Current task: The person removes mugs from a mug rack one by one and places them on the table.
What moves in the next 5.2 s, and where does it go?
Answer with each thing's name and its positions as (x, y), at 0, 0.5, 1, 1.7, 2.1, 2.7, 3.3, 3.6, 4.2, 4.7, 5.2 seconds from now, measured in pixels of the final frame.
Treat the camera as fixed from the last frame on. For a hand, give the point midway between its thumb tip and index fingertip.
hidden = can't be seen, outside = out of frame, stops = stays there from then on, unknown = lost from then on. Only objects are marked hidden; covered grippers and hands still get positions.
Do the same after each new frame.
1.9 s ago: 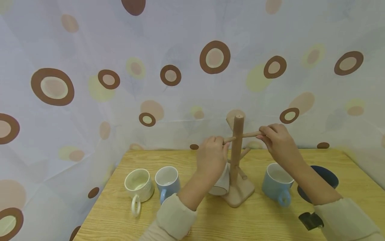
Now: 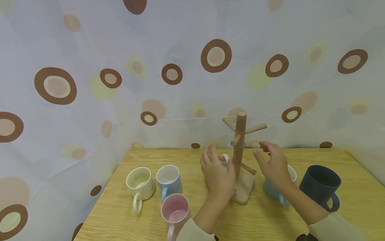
large white mug: (222, 169) (221, 177) (219, 177) (220, 177) (219, 177) (217, 176) (214, 177) (213, 180) (218, 187) (223, 189) (226, 191)
left hand: (227, 150) (217, 162) (216, 169) (220, 171) (222, 171) (219, 171) (216, 171) (216, 173) (219, 180) (222, 183) (225, 183)
right hand: (258, 146) (250, 164) (250, 170) (251, 171) (251, 171) (251, 170) (251, 170) (251, 170) (251, 170) (250, 169) (244, 176)

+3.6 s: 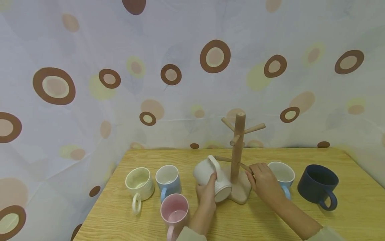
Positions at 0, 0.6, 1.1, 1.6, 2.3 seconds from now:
large white mug: (212, 179) (217, 186) (222, 188) (225, 190) (228, 190)
left hand: (215, 173) (218, 180) (221, 182) (225, 183) (228, 184)
right hand: (250, 170) (250, 170) (249, 168) (243, 175) (242, 183)

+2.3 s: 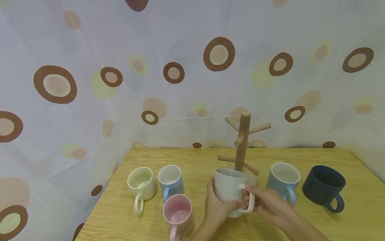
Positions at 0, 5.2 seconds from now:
left hand: (231, 184) (225, 160)

